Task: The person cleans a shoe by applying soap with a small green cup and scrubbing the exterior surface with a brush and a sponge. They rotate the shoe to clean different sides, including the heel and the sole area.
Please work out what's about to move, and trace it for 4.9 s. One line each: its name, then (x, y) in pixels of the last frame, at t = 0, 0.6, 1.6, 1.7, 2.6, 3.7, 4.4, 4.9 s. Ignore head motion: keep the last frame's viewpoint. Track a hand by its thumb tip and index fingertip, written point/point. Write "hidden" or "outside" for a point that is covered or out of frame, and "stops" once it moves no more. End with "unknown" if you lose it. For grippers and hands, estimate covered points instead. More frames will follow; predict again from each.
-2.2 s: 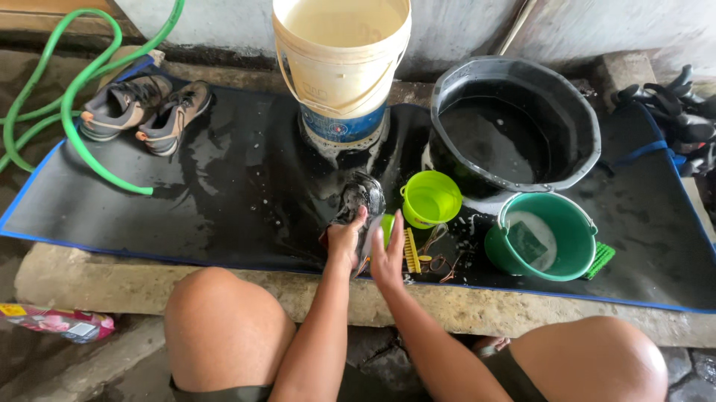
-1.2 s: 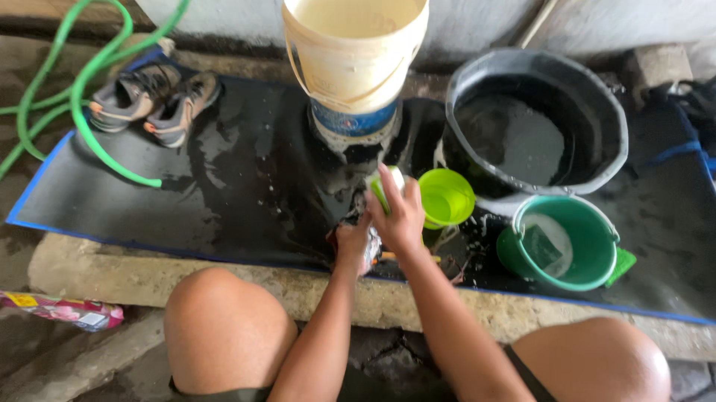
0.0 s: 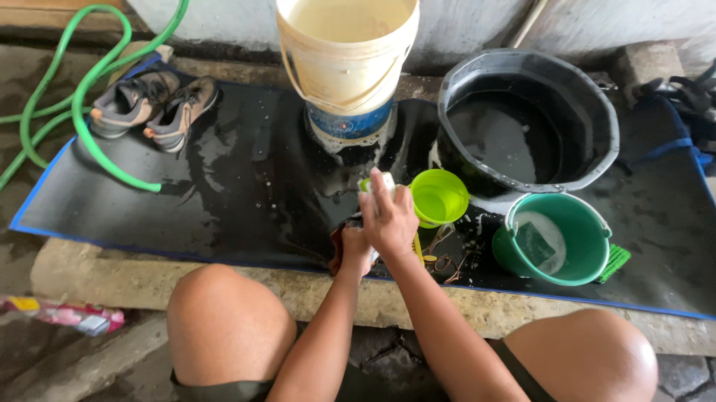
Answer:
soapy grey and orange shoe: (351, 229) (363, 220) (353, 212) (356, 213) (339, 214) (343, 225) (357, 222) (353, 198)
lime green scrub brush with white bristles: (376, 188) (396, 209) (373, 249) (377, 241) (389, 217) (409, 213) (419, 231) (388, 229)
left hand: (377, 235)/(375, 237) (374, 224)/(371, 229) (352, 194)/(349, 217) (357, 193)/(352, 218) (369, 203)/(359, 223) (364, 217)/(364, 233) (376, 225)/(379, 235) (364, 210)/(381, 216)
right hand: (363, 195)/(374, 172) (384, 214)/(407, 196) (369, 259)/(372, 247) (370, 237)/(387, 231) (375, 225)/(387, 201) (395, 222)/(411, 201) (412, 231)/(421, 216) (390, 223)/(400, 206)

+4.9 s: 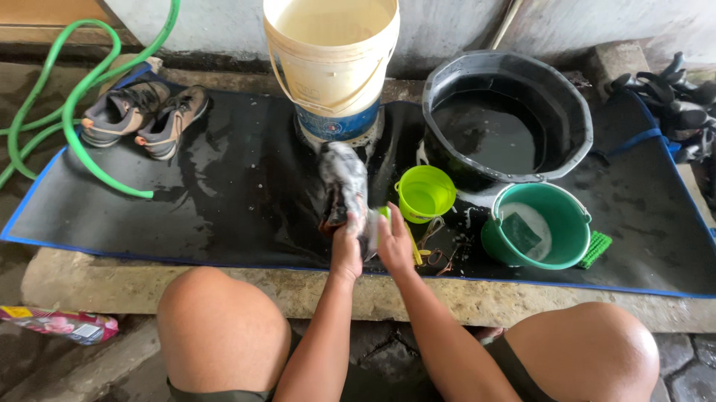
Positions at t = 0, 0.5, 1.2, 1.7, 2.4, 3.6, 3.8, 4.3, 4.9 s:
soapy grey and orange shoe: (345, 192) (356, 197) (355, 201) (382, 219) (379, 213) (339, 191) (354, 195) (350, 191) (356, 196)
lime green scrub brush with white bristles: (379, 222) (359, 216) (373, 222) (410, 197) (407, 200) (359, 230) (379, 229) (379, 228) (390, 229)
left hand: (355, 203)/(372, 209) (338, 201)/(368, 213) (358, 200)/(374, 215) (376, 216)/(379, 228) (386, 221)/(390, 233) (337, 201)/(344, 204) (345, 200)/(350, 206) (343, 197)/(345, 201) (345, 207)/(350, 208)
right hand: (381, 216)/(390, 201) (350, 233)/(358, 204) (360, 232)/(372, 208) (410, 188)/(426, 174) (403, 192)/(420, 178) (352, 242)/(360, 212) (375, 233)/(387, 212) (373, 232)/(387, 209) (395, 229)/(410, 212)

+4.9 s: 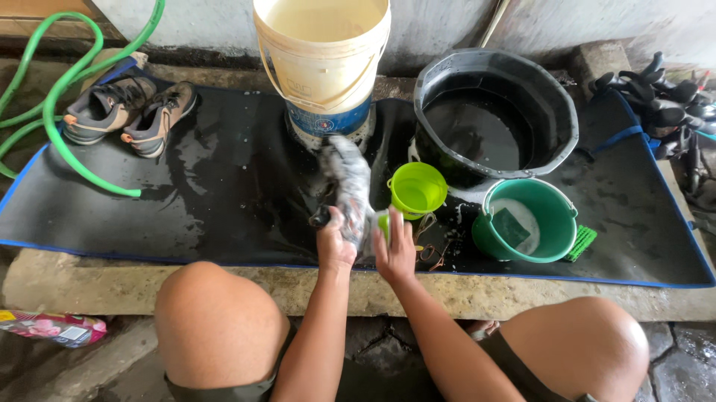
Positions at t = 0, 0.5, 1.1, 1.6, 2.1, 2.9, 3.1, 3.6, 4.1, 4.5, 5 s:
soapy grey and orange shoe: (348, 192) (354, 220) (351, 223) (350, 219) (353, 210) (357, 211) (367, 215) (368, 214) (363, 215) (363, 217) (349, 208)
lime green scrub brush with white bristles: (383, 224) (408, 239) (403, 215) (380, 218) (366, 222) (399, 217) (416, 207) (417, 207) (387, 199) (403, 205) (419, 199)
left hand: (337, 203)/(342, 204) (322, 222)/(344, 221) (377, 221)/(381, 233) (373, 223)/(383, 229) (356, 207)/(373, 214) (367, 209)/(376, 212) (379, 213)/(381, 217) (377, 220)/(380, 221) (348, 204)/(385, 199) (351, 198)/(382, 197) (400, 210)/(396, 216)
right hand: (387, 225)/(402, 207) (411, 228)/(422, 226) (391, 221)/(408, 203) (365, 228)/(384, 204) (352, 233)/(371, 205) (400, 209)/(418, 202) (428, 198)/(439, 195) (423, 192)/(435, 188) (375, 209)/(387, 181) (390, 206)/(414, 189) (424, 188)/(439, 180)

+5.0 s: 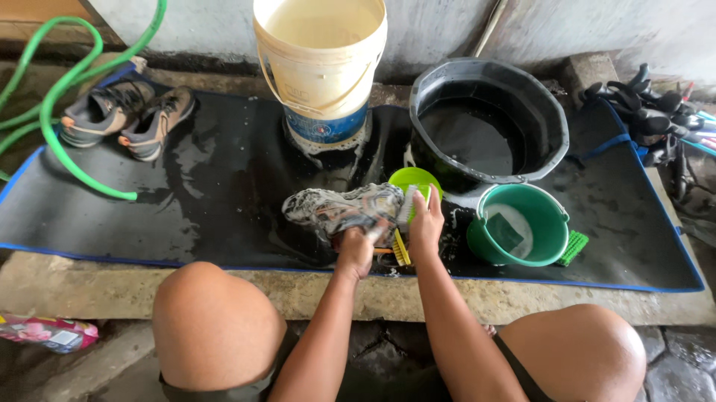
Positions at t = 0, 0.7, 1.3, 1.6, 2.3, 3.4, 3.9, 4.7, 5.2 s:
soapy grey and orange shoe: (345, 211) (338, 202) (355, 210) (368, 228) (355, 225) (337, 215) (328, 221) (335, 227) (350, 213)
lime green scrub brush with white bristles: (414, 203) (395, 199) (396, 212) (387, 202) (373, 199) (372, 205) (387, 206) (370, 207) (378, 209)
left hand: (395, 213)/(391, 220) (382, 240)/(383, 239) (381, 256)/(380, 255) (393, 269)/(392, 265) (386, 265)/(387, 269) (385, 246)/(389, 249) (376, 227)/(373, 241) (371, 232)/(374, 233) (364, 210)/(368, 215)
right hand: (418, 192)/(433, 185) (382, 204)/(400, 187) (393, 203)/(401, 191) (377, 205)/(385, 192) (363, 212)/(367, 185) (362, 217)/(363, 191) (379, 209)/(396, 189) (354, 219)/(369, 189) (363, 222)/(390, 198)

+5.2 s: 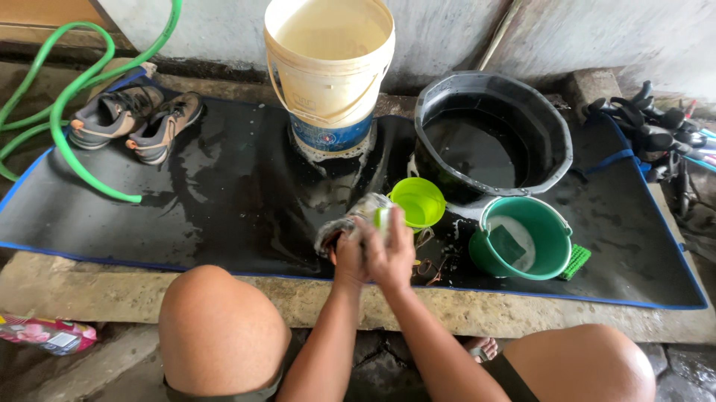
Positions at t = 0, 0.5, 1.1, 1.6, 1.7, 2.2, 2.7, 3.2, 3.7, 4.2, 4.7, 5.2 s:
soapy grey and orange shoe: (355, 221) (372, 218) (355, 217) (341, 207) (337, 209) (336, 205) (344, 208) (343, 208) (346, 229) (351, 229) (352, 231) (347, 225)
lime green scrub brush with white bristles: (383, 219) (411, 208) (388, 224) (362, 217) (367, 240) (361, 224) (361, 230) (351, 216) (391, 240) (396, 238) (393, 233) (374, 212)
left hand: (368, 219)/(372, 224) (358, 204)/(376, 203) (336, 207)/(345, 203) (359, 202)/(365, 220) (350, 206)/(350, 226) (345, 204)/(356, 221) (345, 211)/(361, 224) (354, 207)/(367, 218) (345, 214)/(358, 224) (383, 227)/(368, 231) (384, 248)/(374, 246) (372, 251)/(370, 255)
right hand: (368, 231)/(395, 207) (409, 204)/(429, 192) (387, 222)/(406, 206) (360, 220)/(377, 193) (355, 248)/(373, 224) (354, 235)/(361, 213) (353, 241)/(360, 217) (346, 226)/(355, 203) (390, 232)/(402, 222) (395, 230)/(404, 218) (386, 239)/(394, 219) (361, 220)/(372, 198)

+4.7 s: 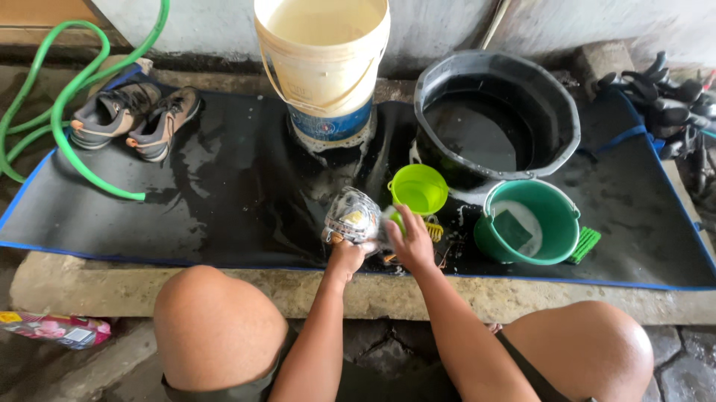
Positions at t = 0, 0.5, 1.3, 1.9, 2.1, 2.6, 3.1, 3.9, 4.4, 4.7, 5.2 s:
soapy grey and orange shoe: (352, 219) (347, 214) (346, 217) (343, 217) (353, 214) (373, 204) (418, 199) (378, 190) (383, 195) (366, 191) (355, 199)
lime green scrub brush with white bristles: (394, 220) (373, 199) (391, 220) (388, 220) (401, 228) (409, 215) (496, 222) (401, 210) (381, 211) (386, 207) (385, 234)
left hand: (385, 236)/(375, 233) (373, 238)/(372, 243) (370, 233)/(363, 228) (374, 233)/(367, 229) (383, 223)/(372, 223) (345, 197)/(376, 217) (396, 186)/(409, 185) (358, 189)/(388, 183) (359, 198)/(384, 195) (352, 199)/(373, 194) (352, 184)/(345, 190)
right hand: (387, 226)/(395, 205) (360, 208)/(370, 184) (387, 218)/(397, 205) (385, 217)/(392, 200) (401, 239)/(407, 224) (405, 205)/(417, 198) (499, 228)/(499, 217) (390, 223)/(406, 195) (375, 234)/(372, 213) (375, 218)/(389, 193) (380, 239)/(395, 216)

